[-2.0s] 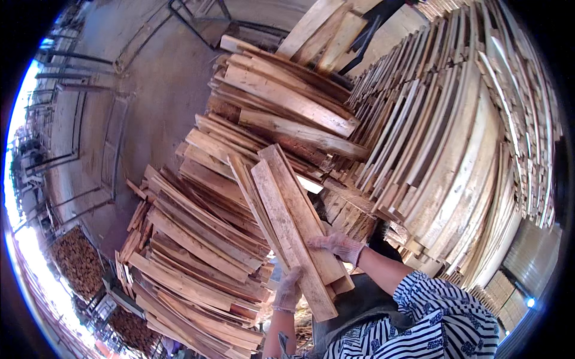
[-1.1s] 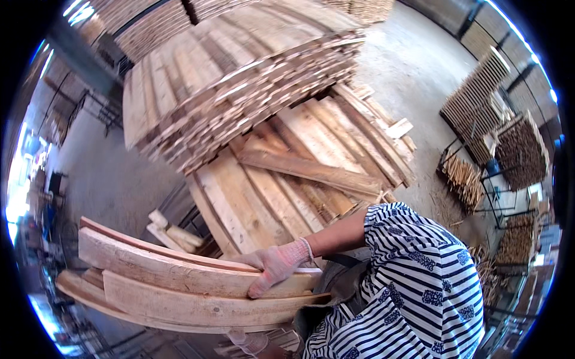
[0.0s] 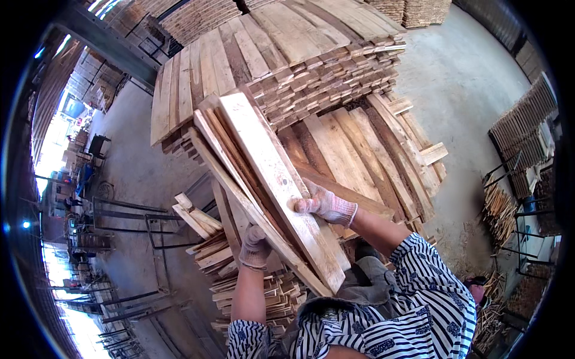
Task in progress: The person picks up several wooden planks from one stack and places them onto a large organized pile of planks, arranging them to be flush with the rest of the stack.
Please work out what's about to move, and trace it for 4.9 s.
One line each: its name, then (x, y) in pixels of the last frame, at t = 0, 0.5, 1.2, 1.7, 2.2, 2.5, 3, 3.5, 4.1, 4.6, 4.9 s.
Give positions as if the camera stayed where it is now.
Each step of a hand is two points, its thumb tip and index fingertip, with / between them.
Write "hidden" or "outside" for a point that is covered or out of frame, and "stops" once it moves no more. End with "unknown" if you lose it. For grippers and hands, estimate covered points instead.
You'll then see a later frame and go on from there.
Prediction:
bundle of pale wooden planks: (268, 193) (255, 231) (274, 237) (275, 230) (287, 234) (287, 233) (285, 227) (281, 233) (287, 233) (287, 223) (277, 231)
pair of pale wooden planks: hidden (368, 134) (419, 140) (413, 140) (419, 144) (411, 141) stops
pale pinkish wooden plank: hidden (248, 160) (232, 172) (232, 173) (239, 168) (246, 166) (333, 159) (422, 136) stops
pair of brown wooden planks: (341, 190) (341, 190) (341, 190) (341, 190) (341, 190) (341, 190) (341, 190) (341, 190) (316, 185) (386, 183) (436, 225)
left hand: (261, 233)/(272, 210) (256, 238)/(252, 231) (268, 226)/(265, 227) (272, 218)/(270, 222) (281, 215)/(282, 220) (283, 219)/(273, 231) (283, 215)/(280, 224) (276, 220)/(273, 222) (282, 217)/(271, 228) (280, 210)/(282, 212) (268, 217)/(268, 219)
right hand: (295, 209)/(281, 185) (379, 175)/(390, 143) (423, 145)/(421, 135) (411, 147)/(417, 129) (413, 138)/(421, 126) (319, 167)/(320, 155) (340, 163)/(338, 145) (425, 134)/(431, 131) (327, 198)/(320, 177) (379, 199)/(391, 175) (438, 219)/(437, 217)

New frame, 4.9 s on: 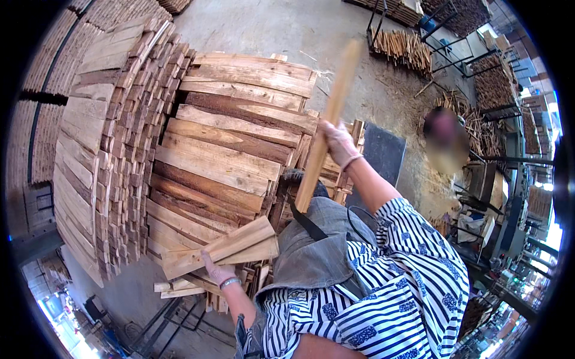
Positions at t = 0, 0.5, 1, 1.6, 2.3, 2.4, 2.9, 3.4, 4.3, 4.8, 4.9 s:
bundle of pale wooden planks: (220, 250) (212, 275) (196, 292) (224, 216) (170, 224) (158, 220) (164, 217) (164, 208) (155, 213) stops
pair of brown wooden planks: (328, 126) (297, 135) (295, 148) (259, 91) (266, 101) (267, 102) (231, 107) (191, 122) (194, 106) (188, 113) (188, 113)
reddish-brown wooden planks: hidden hidden hidden hidden (225, 214) (225, 214) (225, 214) (225, 214) (225, 214) (223, 232) (222, 230)
left hand: (201, 251)/(208, 248) (202, 281)/(203, 273) (212, 294)/(202, 291) (231, 235)/(211, 221) (183, 227)/(165, 219) (168, 221)/(150, 215) (165, 222)/(159, 216) (169, 223)/(155, 210) (186, 201)/(168, 197) (288, 240)/(278, 242) (290, 252)/(283, 255)
right hand: (322, 120)/(324, 117) (291, 117)/(298, 122) (289, 126)/(294, 131) (277, 103)/(262, 78) (292, 104)/(268, 87) (292, 104)/(268, 87) (253, 100)/(228, 90) (199, 118)/(183, 124) (205, 90)/(186, 99) (237, 226)/(208, 228) (234, 227)/(206, 228)

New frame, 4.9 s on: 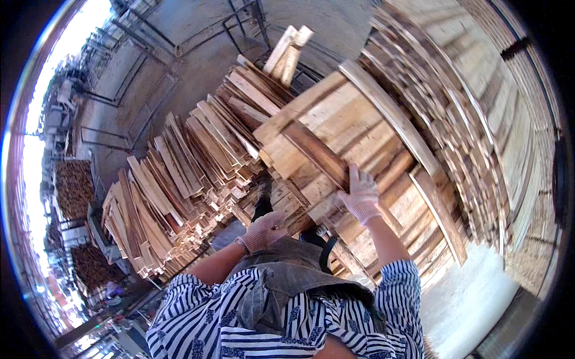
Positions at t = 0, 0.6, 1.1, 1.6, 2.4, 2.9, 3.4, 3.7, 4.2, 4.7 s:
reddish-brown wooden planks: (340, 172) (339, 107) (348, 104) (343, 108) (332, 107) (322, 93) (348, 139) (424, 178) (389, 245) (390, 246)
bark-edged tan wooden planks: hidden (261, 118) (262, 123) (257, 104) (226, 127) (204, 58) (303, 117) (361, 77) (314, 188) (280, 142)
left hand: (284, 230)/(283, 217) (251, 163)/(253, 165) (274, 122)/(258, 132) (268, 96)/(246, 105) (229, 129)/(230, 129) (217, 101)/(218, 78) (329, 168)/(345, 151) (329, 158)/(342, 130) (314, 186)/(331, 181) (289, 166)/(278, 149)
right hand: (339, 194)/(354, 163) (336, 122)/(345, 98) (333, 124)/(347, 101) (331, 124)/(342, 99) (331, 125)/(341, 103) (312, 115)/(336, 85) (336, 176)/(376, 140) (402, 216)/(437, 187) (387, 267)/(404, 250) (387, 269)/(407, 251)

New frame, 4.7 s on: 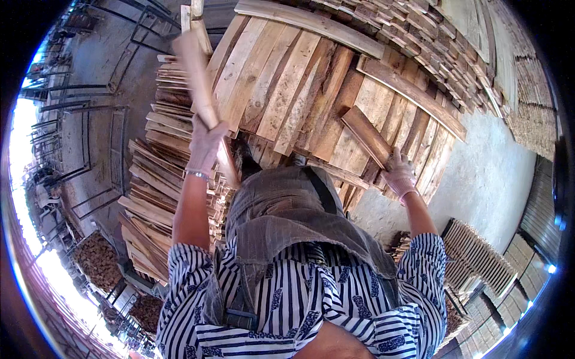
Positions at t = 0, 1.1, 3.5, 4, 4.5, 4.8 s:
bark-edged tan wooden planks: (207, 108) (255, 129) hidden hidden hidden hidden
left hand: (228, 123)/(213, 114) (245, 125)/(241, 108) (179, 199)/(182, 201) (180, 203)/(187, 205) (176, 180)/(171, 190) (179, 200)/(180, 202)
right hand: (385, 173)/(397, 147) (386, 173)/(398, 146) (162, 167)/(178, 157) (165, 186)/(170, 172) (159, 169)/(159, 170) (151, 159)/(158, 157)

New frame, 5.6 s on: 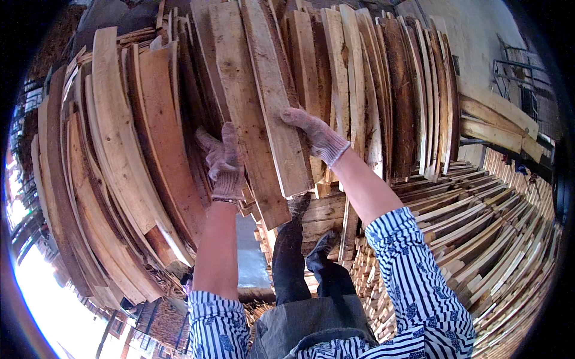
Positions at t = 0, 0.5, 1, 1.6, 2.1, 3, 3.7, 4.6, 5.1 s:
large bundle of mixed wooden planks: (261, 112) (266, 134) (263, 137) (295, 135) (300, 229) (418, 251) (424, 330) (403, 320) (417, 338)
left hand: (228, 125)/(201, 130) (236, 167)/(218, 158) (238, 175)/(235, 167) (256, 182)/(273, 170) (244, 252)/(265, 237) (461, 263)/(435, 224) (449, 333)/(437, 320) (474, 292)/(479, 271) (457, 284)/(481, 258)
right hand: (284, 112)/(274, 112) (298, 155)/(294, 142) (315, 150)/(301, 149) (346, 161)/(333, 156) (338, 275)/(329, 271) (460, 315)/(442, 284) outside/(420, 348) (403, 349)/(405, 348) (431, 324)/(436, 324)

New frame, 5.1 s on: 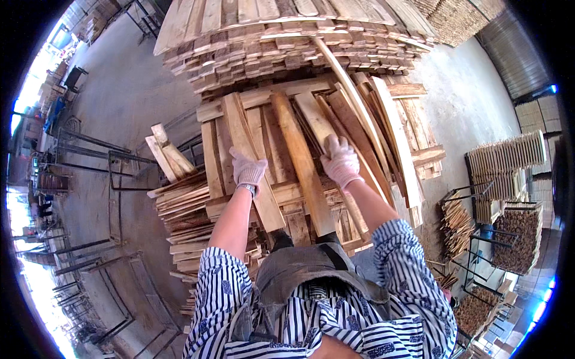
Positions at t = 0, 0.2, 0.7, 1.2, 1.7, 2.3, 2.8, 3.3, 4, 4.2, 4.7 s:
tan wooden plank: (252, 162) (235, 167) (221, 165) (219, 164) (209, 160) (206, 155) stops
pale yellow wooden plank: (332, 157) (325, 148) (285, 152) (237, 160) (231, 158) (225, 157) (229, 158) (228, 158) (228, 154) stops
orange-brown wooden plank: (303, 162) (303, 162) (303, 162) (303, 162) (303, 162) (299, 155) (246, 154) stops
brown bark-edged wooden plank: (355, 161) (355, 161) (355, 161) (355, 161) (355, 161) (355, 161) (355, 161) (362, 136) (334, 140) (294, 150) (286, 151)
left hand: (258, 165)/(226, 154) (245, 166)/(217, 155) (225, 157)/(208, 151) (219, 157)/(212, 154) (216, 149)/(197, 144) (226, 156)/(202, 149) (224, 155)/(203, 149) (223, 153)/(203, 148) (228, 154)/(206, 148) stops
right hand: (322, 160)/(328, 142) (316, 154)/(322, 136) (275, 158)/(285, 127) (231, 158)/(235, 138) (255, 157)/(264, 128) (286, 151)/(295, 129) (320, 113)/(335, 97) (370, 141)/(372, 121) (330, 154)/(333, 135) (288, 146)/(299, 127) (274, 156)/(289, 133)

